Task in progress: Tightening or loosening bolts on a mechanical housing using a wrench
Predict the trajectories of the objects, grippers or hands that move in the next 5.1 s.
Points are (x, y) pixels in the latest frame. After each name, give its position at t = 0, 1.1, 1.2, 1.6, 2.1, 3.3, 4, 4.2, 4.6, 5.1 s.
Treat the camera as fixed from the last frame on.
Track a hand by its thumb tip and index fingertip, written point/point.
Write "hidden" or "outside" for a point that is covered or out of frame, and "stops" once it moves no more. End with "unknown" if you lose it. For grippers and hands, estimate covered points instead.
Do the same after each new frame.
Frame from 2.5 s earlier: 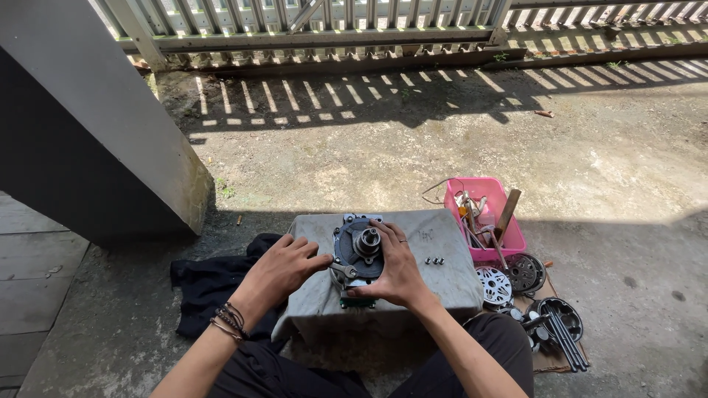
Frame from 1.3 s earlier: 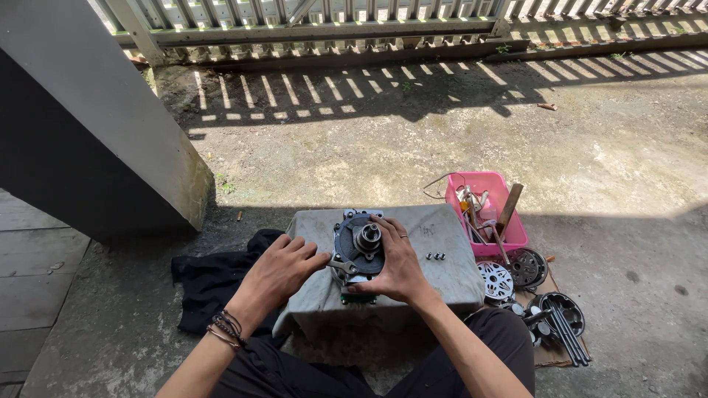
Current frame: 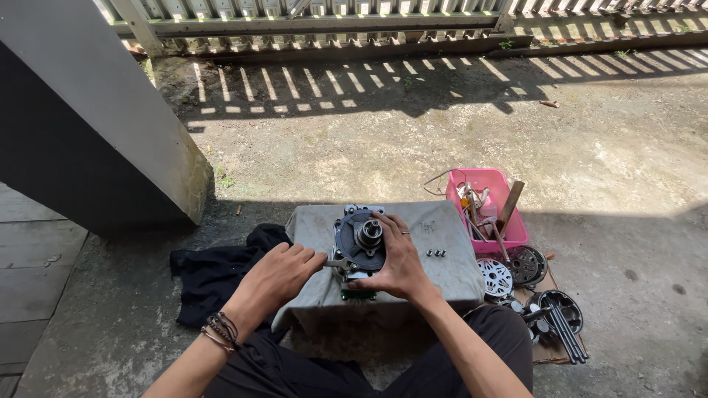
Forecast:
steel open-end wrench: (335, 263) (339, 268) (339, 265) (342, 262) (343, 272) (341, 273) (337, 263) (340, 262) (342, 260) (343, 284)
left hand: (310, 267)/(315, 256) (324, 276)/(324, 265) (314, 268)/(323, 256) (324, 257)/(317, 259) (334, 284)/(333, 281) (332, 287)/(324, 282) (323, 259)/(319, 257) (328, 257)/(319, 255) (330, 252)/(320, 250) (342, 305)/(340, 309)

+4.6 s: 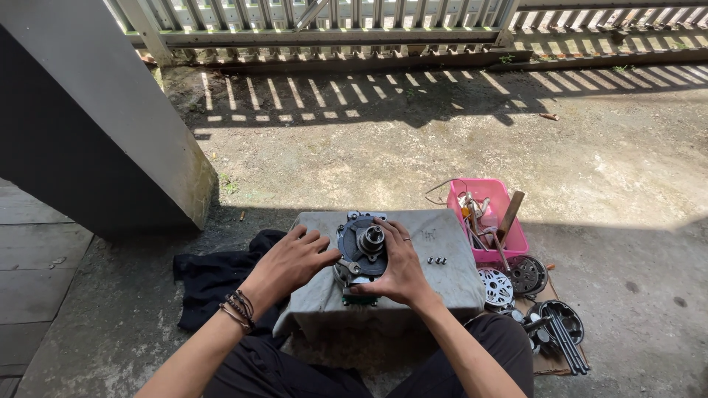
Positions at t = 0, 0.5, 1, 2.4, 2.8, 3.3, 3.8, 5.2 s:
steel open-end wrench: (346, 264) (346, 289) (342, 268) (344, 267) (341, 279) (343, 267) (346, 262) (344, 280)
left hand: (334, 257)/(325, 254) (345, 309)/(343, 313) (315, 272)/(325, 262) (335, 261)/(322, 261) (330, 297)/(328, 289) (332, 264)/(317, 267) (335, 257)/(324, 254) (341, 293)/(332, 297)

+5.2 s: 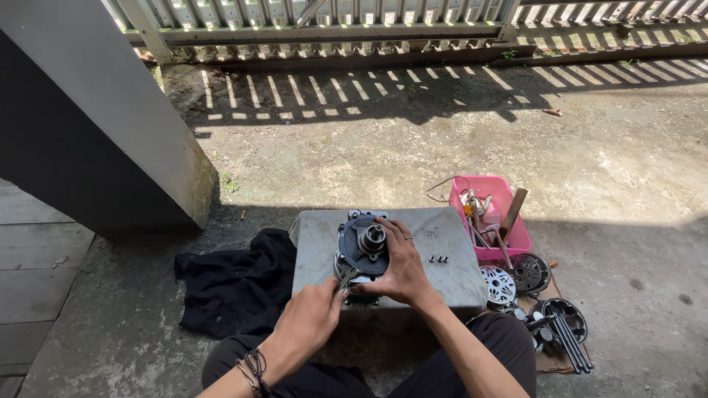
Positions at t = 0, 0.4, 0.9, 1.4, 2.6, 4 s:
steel open-end wrench: (345, 280) (341, 266) (348, 264) (346, 277) (347, 264) (346, 269)
left hand: (342, 294)/(333, 297) (329, 270)/(324, 262) (336, 256)/(326, 253) (340, 291)/(332, 292) (337, 260)/(326, 257) (329, 271)/(326, 266)

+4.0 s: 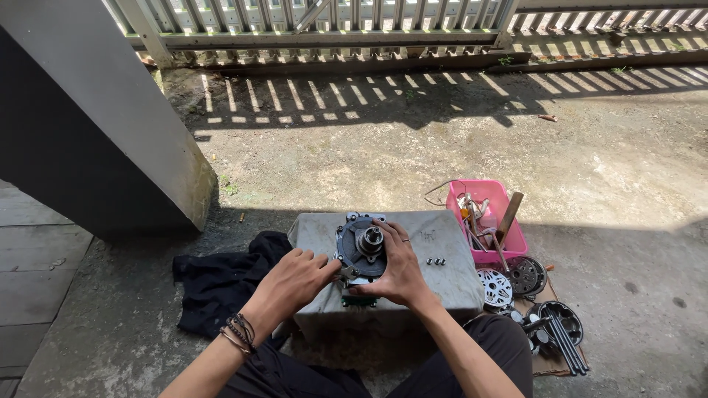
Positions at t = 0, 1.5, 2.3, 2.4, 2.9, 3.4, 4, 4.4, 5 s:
left hand: (328, 273)/(324, 268) (330, 268)/(320, 272) (327, 290)/(327, 273) (325, 284)/(327, 266) (333, 267)/(325, 263) (330, 285)/(331, 272) (332, 301)/(334, 285) (322, 275)/(335, 263) (335, 292)/(339, 277)

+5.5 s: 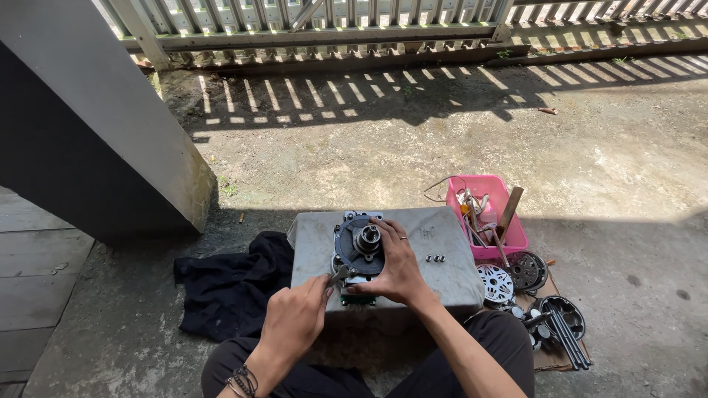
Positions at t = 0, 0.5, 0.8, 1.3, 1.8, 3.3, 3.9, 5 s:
left hand: (327, 292)/(326, 278) (324, 265)/(316, 269) (332, 284)/(328, 275) (328, 292)/(328, 277) (313, 273)/(329, 257) (328, 289)/(317, 289) (329, 265)/(315, 271) (345, 294)/(344, 296)

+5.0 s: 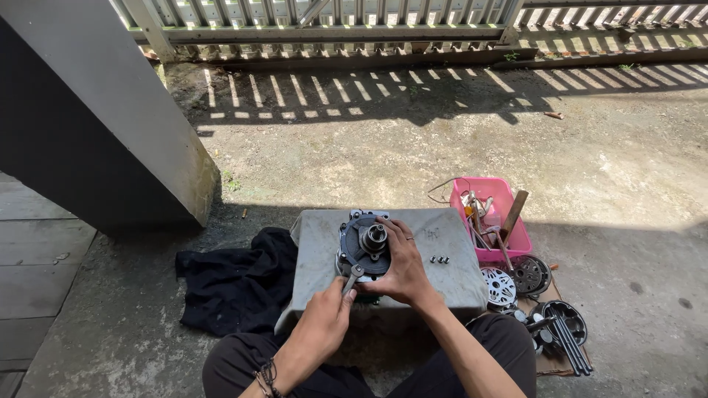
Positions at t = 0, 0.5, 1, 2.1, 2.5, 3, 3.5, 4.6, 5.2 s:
steel open-end wrench: (351, 281) (348, 274) (348, 267) (346, 272) (349, 268) (340, 284) (346, 271) (334, 279) (338, 272)
left hand: (351, 293)/(349, 295) (339, 288)/(333, 283) (325, 271)/(330, 264) (337, 281)/(335, 268) (333, 275)/(334, 267) (343, 295)/(341, 287) (328, 276)/(332, 267) (331, 290)/(327, 276) (330, 285)/(331, 270)
right hand: (361, 283)/(375, 222) (356, 287)/(375, 222) (355, 287)/(374, 221) (357, 286)/(375, 220) (357, 286)/(374, 221) (355, 289)/(375, 221) (354, 287)/(375, 220) (354, 288)/(375, 221) (373, 285)/(398, 259)

